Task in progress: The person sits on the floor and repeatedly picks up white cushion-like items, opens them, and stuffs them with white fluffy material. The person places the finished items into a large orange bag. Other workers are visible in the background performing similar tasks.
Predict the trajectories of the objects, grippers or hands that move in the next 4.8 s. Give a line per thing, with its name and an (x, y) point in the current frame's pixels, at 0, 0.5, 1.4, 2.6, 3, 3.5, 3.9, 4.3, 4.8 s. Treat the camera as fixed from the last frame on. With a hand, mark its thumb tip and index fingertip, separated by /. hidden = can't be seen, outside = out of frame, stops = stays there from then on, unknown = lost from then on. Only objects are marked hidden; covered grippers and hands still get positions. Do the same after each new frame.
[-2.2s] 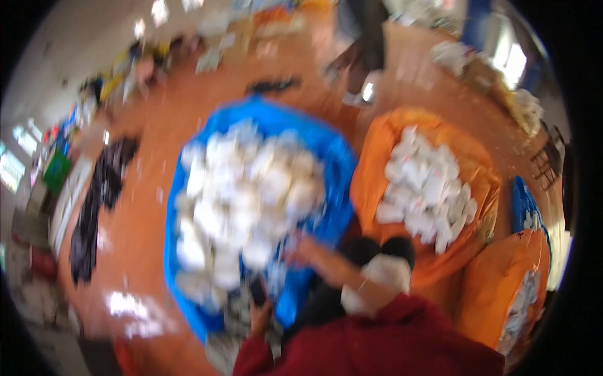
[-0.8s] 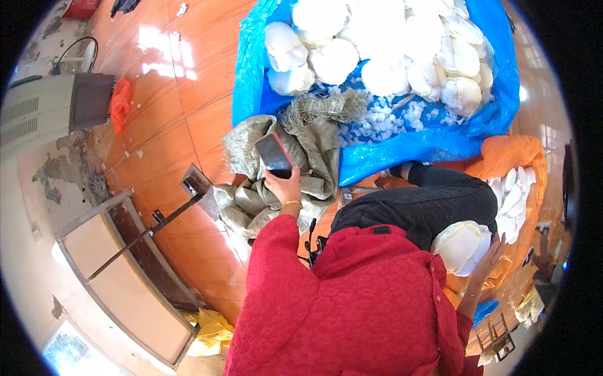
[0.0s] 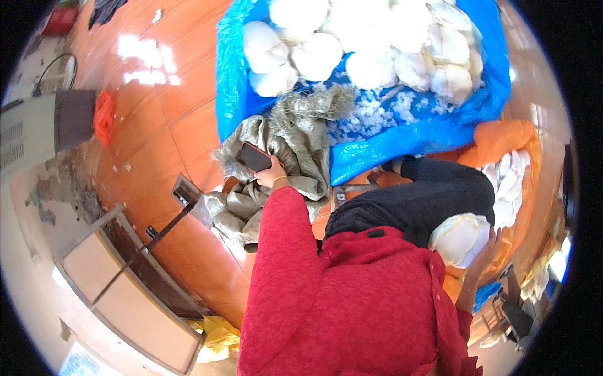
black smartphone: (254, 158) (296, 167) hidden hidden hidden hidden hidden hidden hidden
white plush fabric shell: (460, 240) (451, 235) (469, 245) (469, 238) (461, 239) (456, 232) (450, 225) stops
left hand: (274, 156)/(256, 176) (343, 127)/(339, 114) (474, 241)/(480, 225) (476, 247)/(490, 250) (482, 226)/(490, 214) (474, 226)/(477, 221) (438, 230)/(451, 220) (441, 228)/(447, 220) (440, 235)/(450, 229)
right hand: (493, 236)/(498, 226) (474, 251)/(481, 244) (473, 266)/(480, 256) (463, 275)/(470, 258) (450, 267)/(462, 253) (460, 262)/(463, 244) (462, 242)/(461, 233) (453, 236)/(447, 231) (450, 233)/(442, 231)

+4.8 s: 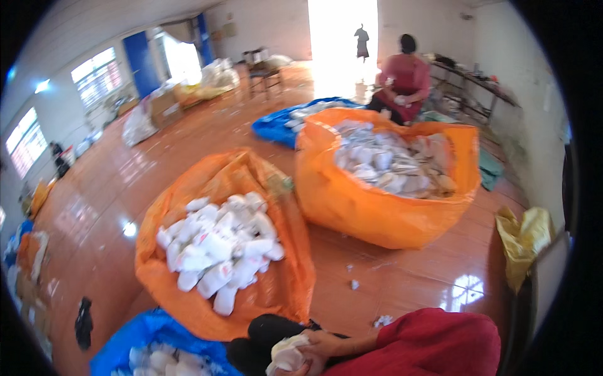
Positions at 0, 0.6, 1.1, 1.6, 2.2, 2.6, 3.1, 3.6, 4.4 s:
white plush fabric shell: (290, 355) (291, 358) (294, 353) (296, 350) (283, 337) (299, 352) (286, 354) (289, 358) (283, 349)
left hand: (306, 360)/(293, 350) (315, 364)/(295, 356) (313, 356)/(300, 352) (324, 350)/(305, 341) (301, 341)/(296, 337) (321, 366)/(310, 351) (283, 363)/(274, 356) (313, 367)/(301, 364) (303, 353)/(294, 342)
right hand: (297, 348)/(300, 341) (296, 342)/(296, 342) (297, 335)/(291, 337) (295, 328)/(289, 335) (306, 320)/(296, 320) (302, 328)/(304, 328) (293, 331)/(298, 333) (290, 336)/(295, 337) (287, 328)/(290, 332)

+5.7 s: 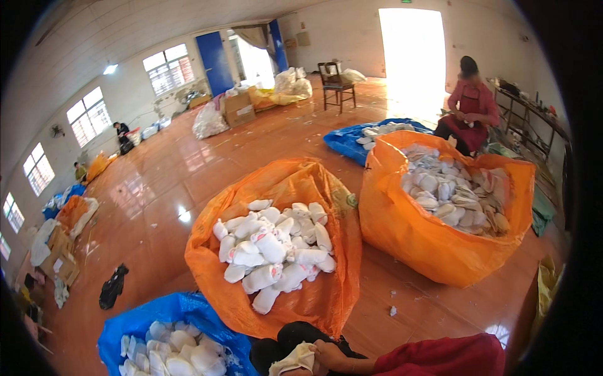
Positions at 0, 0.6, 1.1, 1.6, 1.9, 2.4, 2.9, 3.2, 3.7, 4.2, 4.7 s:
white plush fabric shell: (296, 360) (298, 364) (313, 364) (311, 364) outside outside (336, 374) (336, 373) (338, 366) (337, 350) (337, 354)
left hand: (312, 375)/(309, 373) (320, 373)/(308, 369) outside/(322, 374) outside/(313, 364) outside/(338, 372) outside/(333, 372) outside/(333, 374) outside/(333, 372) (336, 370)/(329, 366) (345, 357)/(340, 351) (330, 348)/(325, 350)
right hand: (310, 346)/(315, 348) (309, 346)/(315, 347) (335, 350)/(333, 355) (337, 356)/(336, 354) outside/(312, 366) (326, 368)/(325, 363) outside/(333, 371) outside/(335, 371) (337, 366)/(336, 363) (334, 357)/(337, 353) (328, 356)/(333, 352)

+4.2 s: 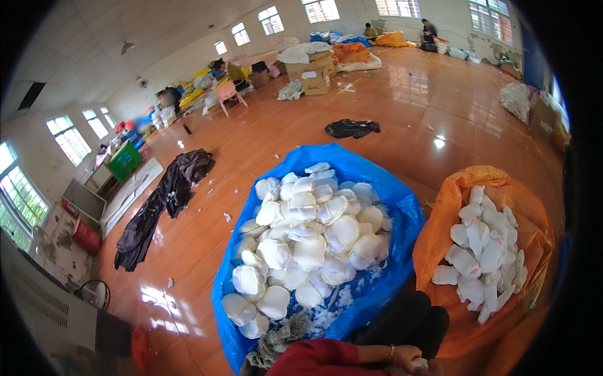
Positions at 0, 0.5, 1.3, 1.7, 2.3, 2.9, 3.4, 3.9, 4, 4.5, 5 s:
white plush fabric shell: (419, 365) (413, 366) (413, 365) (412, 370) (409, 375) (403, 367) (406, 368) (405, 363) (409, 366) stops
left hand: (411, 374)/(414, 366) (417, 357)/(413, 353) (419, 357)/(416, 353) (397, 374)/(413, 363) outside/(405, 370) (396, 372)/(401, 367) outside/(404, 364) (407, 361)/(406, 354) (410, 364)/(409, 356) (411, 367)/(410, 360) (412, 369)/(413, 359)
right hand: (415, 366)/(417, 367) (417, 361)/(419, 363) (416, 369)/(419, 359) (418, 375)/(416, 368) outside/(404, 371) (411, 375)/(410, 373) (412, 373)/(410, 366) (416, 361)/(421, 359) (417, 360)/(424, 360) (412, 365)/(419, 361) (412, 367)/(419, 360)

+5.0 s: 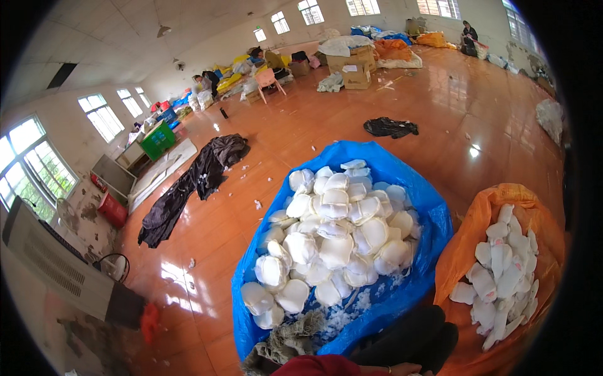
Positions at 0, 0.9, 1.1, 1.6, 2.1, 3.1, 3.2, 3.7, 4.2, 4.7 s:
left hand: outside/(414, 375) outside/(410, 374) outside/(406, 372) outside/(403, 374) outside/(403, 373) (412, 375)/(411, 364) outside/(411, 365) outside/(400, 369) (406, 374)/(403, 366) outside/(403, 370)
right hand: outside outside outside outside (411, 375)/(407, 372) (411, 373)/(420, 370) (409, 375)/(419, 371) outside outside/(413, 370) outside/(400, 375)

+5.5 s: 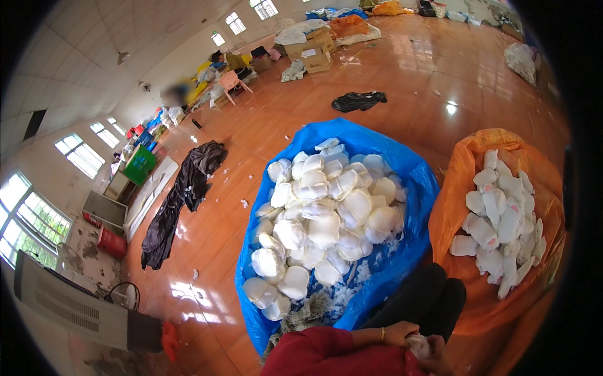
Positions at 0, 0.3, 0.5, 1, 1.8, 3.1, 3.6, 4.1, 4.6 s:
white plush fabric shell: (418, 347) (430, 339) (424, 345) (417, 354) (420, 360) (422, 336) hidden hidden hidden
left hand: (410, 349)/(413, 338) (415, 340)/(416, 331) (408, 345)/(411, 337) (401, 354)/(406, 343) (410, 361)/(415, 351) (412, 350)/(419, 335) (424, 346)/(428, 336) (429, 338)/(429, 333) (425, 334)/(425, 331)
right hand: (417, 356)/(426, 340) (434, 356)/(439, 329) (425, 364)/(437, 335) (405, 370)/(428, 349) (421, 357)/(423, 353) (429, 343)/(429, 335) (426, 334)/(427, 327) stops

